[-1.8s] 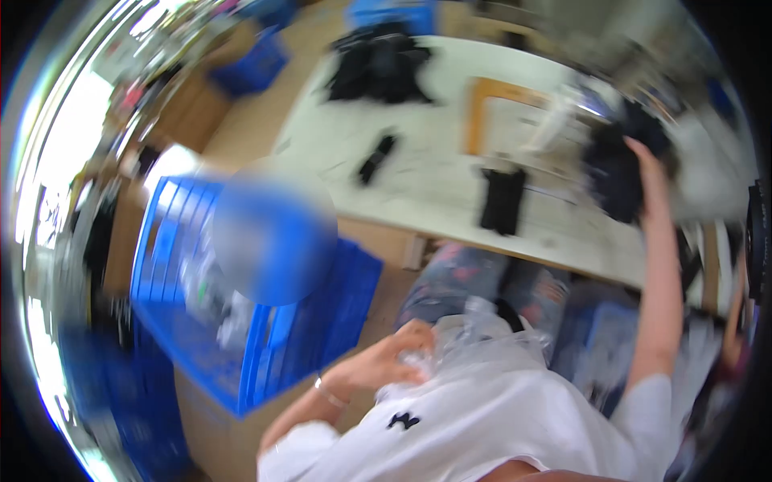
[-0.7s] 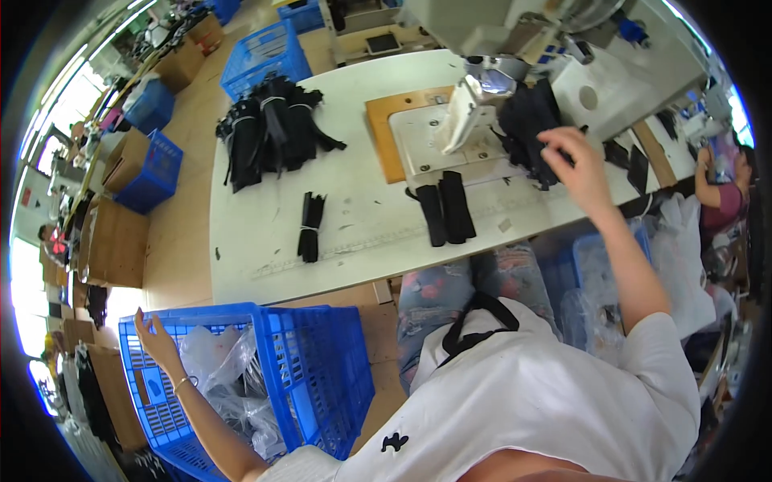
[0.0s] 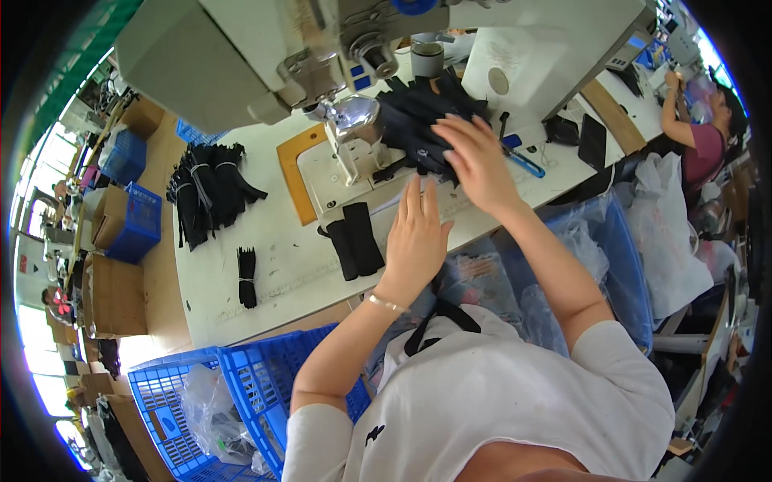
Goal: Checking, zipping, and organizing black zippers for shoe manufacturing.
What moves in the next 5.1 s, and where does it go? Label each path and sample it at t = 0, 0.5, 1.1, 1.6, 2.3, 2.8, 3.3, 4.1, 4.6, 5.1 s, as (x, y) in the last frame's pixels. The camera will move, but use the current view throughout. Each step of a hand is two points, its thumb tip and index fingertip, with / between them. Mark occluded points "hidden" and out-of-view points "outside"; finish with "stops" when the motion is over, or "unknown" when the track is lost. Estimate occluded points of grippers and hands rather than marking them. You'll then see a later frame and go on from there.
pile of loose black zippers: (428, 120) (433, 115) (446, 141) stops
black zipper: hidden hidden (449, 89) (440, 245) (418, 224) (420, 222) (355, 208) (360, 210) (359, 205) (358, 198)
black fabric strip: hidden hidden hidden hidden hidden (335, 228) (340, 221) (353, 213) (352, 208) (352, 201)
left hand: (450, 229)/(437, 188) (451, 217)/(428, 177) (439, 243)/(407, 202) (436, 237)/(433, 258) (374, 235)/(351, 229) (372, 231)/(357, 232) (353, 235)/(363, 243) (378, 225)/(380, 246) (380, 225)/(385, 234) (383, 220)/(385, 228)
right hand: (457, 154)/(446, 134) (432, 154)/(432, 141) (434, 104)/(438, 105) (460, 276)/(449, 264) (447, 255)/(441, 251) (447, 256)/(445, 253) (399, 241)/(392, 233) (394, 231)/(399, 238) stops

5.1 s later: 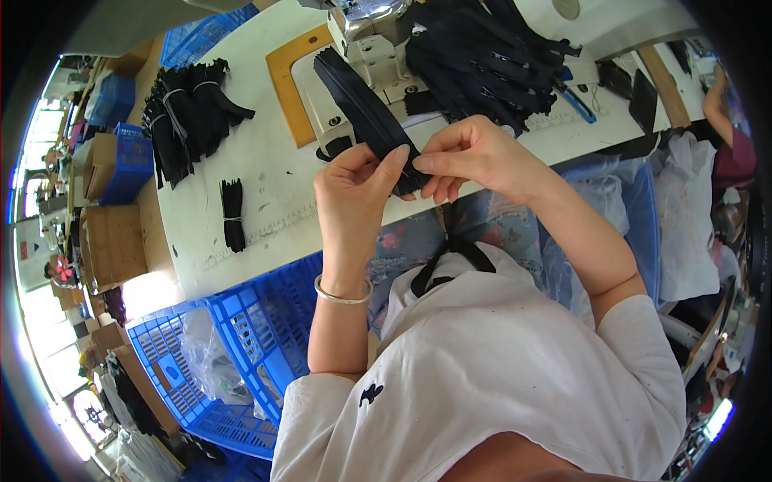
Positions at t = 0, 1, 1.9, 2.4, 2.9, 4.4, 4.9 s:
black zipper: (372, 118) (366, 73) (362, 61) (365, 60) (365, 59) (265, 111) (280, 154)
left hand: (404, 149)/(406, 158) (368, 78)/(369, 101) (351, 39)/(349, 68) (365, 80)/(376, 80) (370, 89)/(373, 91) (274, 151)/(278, 157) (466, 144)/(454, 105)
right hand: (419, 161)/(420, 178) (416, 142)/(415, 140) (396, 105)/(395, 109) (395, 97)/(398, 110) (399, 100)/(408, 107) (501, 82)/(504, 60) (473, 14)/(477, 6)

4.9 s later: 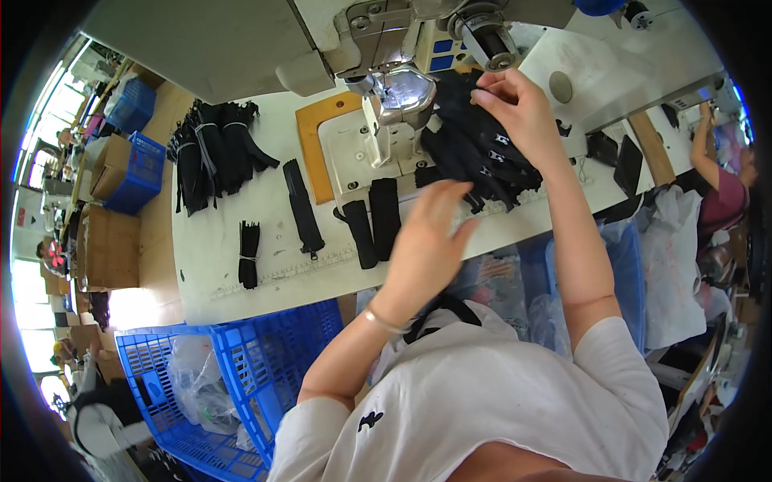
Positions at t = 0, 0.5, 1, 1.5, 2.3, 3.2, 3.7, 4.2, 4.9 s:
black zipper: (482, 94) (443, 244) (438, 212) (435, 216) (371, 211) (373, 201) (376, 165) (384, 155) (385, 142)
left hand: (461, 217)/(454, 183) (451, 228)/(452, 238) (400, 234)/(375, 227) (396, 233)/(377, 234) (368, 221)/(393, 227) (394, 217)/(388, 249) (382, 170)/(389, 188) (376, 144)/(389, 158) (384, 145)/(388, 163)
right hand: (477, 102)/(481, 93) (462, 275)/(459, 266) (461, 259)/(456, 220) (463, 258)/(467, 253) (405, 235)/(409, 235) (411, 234)/(415, 245) (420, 223)/(426, 230) (411, 211)/(418, 218) (406, 181)/(410, 191)

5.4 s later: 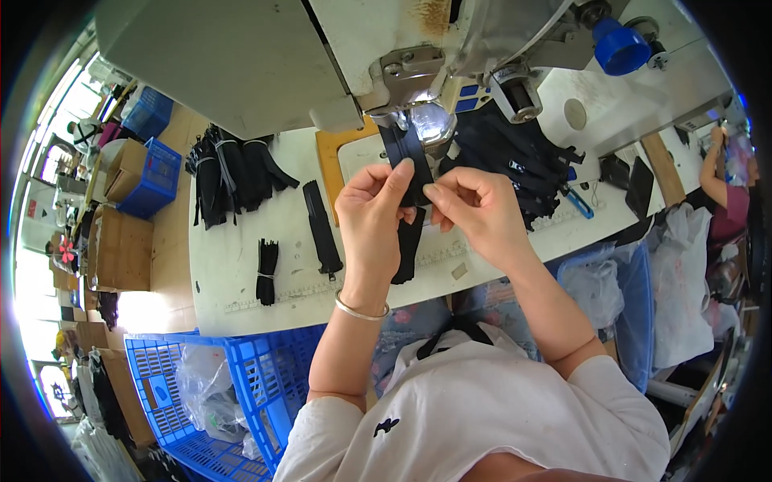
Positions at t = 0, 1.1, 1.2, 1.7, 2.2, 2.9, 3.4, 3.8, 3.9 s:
black zipper: (407, 157) (345, 138) (316, 158) (334, 219) stops
black zipper: hidden hidden hidden (498, 234) (445, 244) (409, 234) (386, 217) stops
left hand: (403, 164)/(404, 175) (324, 126)/(330, 130) (310, 165)/(318, 173) (407, 236)/(395, 237) (430, 253)/(408, 249) (393, 249)/(400, 265) (398, 246)/(411, 257) (412, 245)/(414, 257) (414, 245)/(415, 257)
right hand: (428, 190)/(434, 206) (511, 211)/(513, 196) (509, 209)/(510, 195) (490, 214)/(488, 208) (487, 295)/(482, 288) (447, 272)/(440, 261) (424, 258)/(427, 257) (430, 248)/(434, 258) (427, 256)/(432, 270)

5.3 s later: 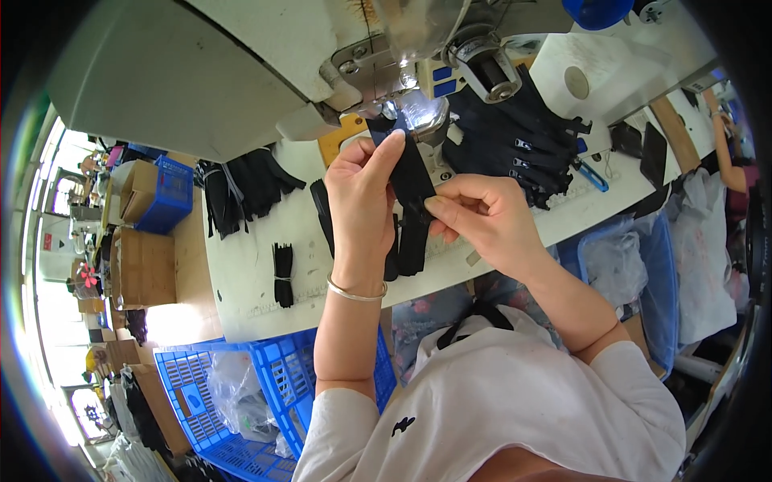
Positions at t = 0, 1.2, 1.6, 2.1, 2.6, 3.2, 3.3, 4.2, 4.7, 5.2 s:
black zipper: (408, 171) (397, 142) (381, 134) (346, 132) (338, 216) stops
black zipper: hidden hidden hidden hidden (509, 154) (531, 189) (517, 230) (458, 236) (467, 235) (412, 227)
black fabric strip: hidden hidden hidden hidden hidden hidden hidden (383, 221) (388, 228) (406, 233)
left hand: (395, 135)/(387, 157) (385, 135)/(393, 147) (371, 104)/(371, 114) (323, 121)/(334, 128) (343, 231)/(329, 231) (483, 211)/(487, 187) (489, 219)/(495, 214) (423, 237)/(406, 228) (404, 239)/(399, 238) (412, 247)/(422, 248)
right hand: (431, 207)/(430, 213) (417, 157)/(421, 170) (451, 199)/(449, 210) (517, 196)/(516, 184) (509, 159)/(504, 142) (544, 217)/(529, 161) (533, 253)/(510, 214) (498, 279)/(488, 263) (495, 268)/(495, 264) (443, 257)/(444, 258)

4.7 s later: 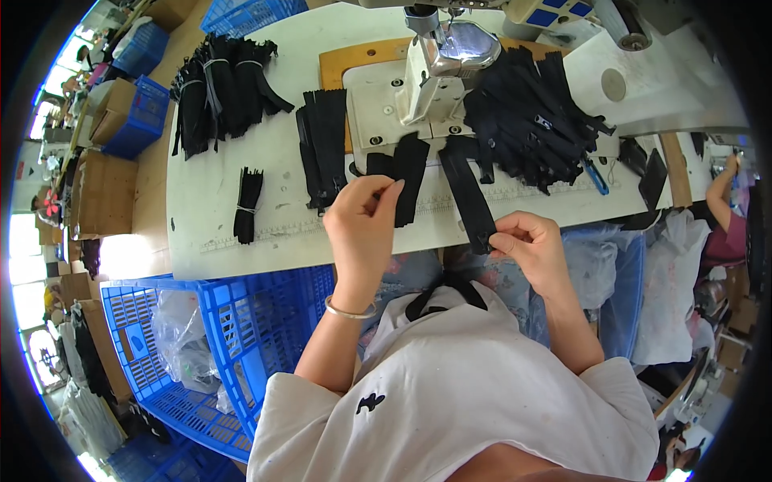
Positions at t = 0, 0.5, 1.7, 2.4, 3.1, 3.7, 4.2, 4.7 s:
black zipper: (468, 198) (413, 174) (433, 116) (439, 103) (436, 77) (421, 60) (321, 56) (340, 138)
black fabric strip: (382, 170) (405, 180) hidden hidden hidden hidden hidden hidden
left hand: (398, 186)/(392, 184) (409, 196)/(419, 200) (438, 115)/(434, 140) (436, 64)/(433, 91) (431, 86)/(427, 99) (403, 32)/(402, 41) (327, 74)/(333, 79) (446, 188)/(447, 169)
right hand: (491, 240)/(491, 235) (442, 215)/(441, 216) (465, 195)/(464, 204) (457, 154)/(462, 169) (456, 114)/(453, 127) (491, 178)/(484, 184) (487, 159)/(495, 133) (537, 156)/(533, 133)

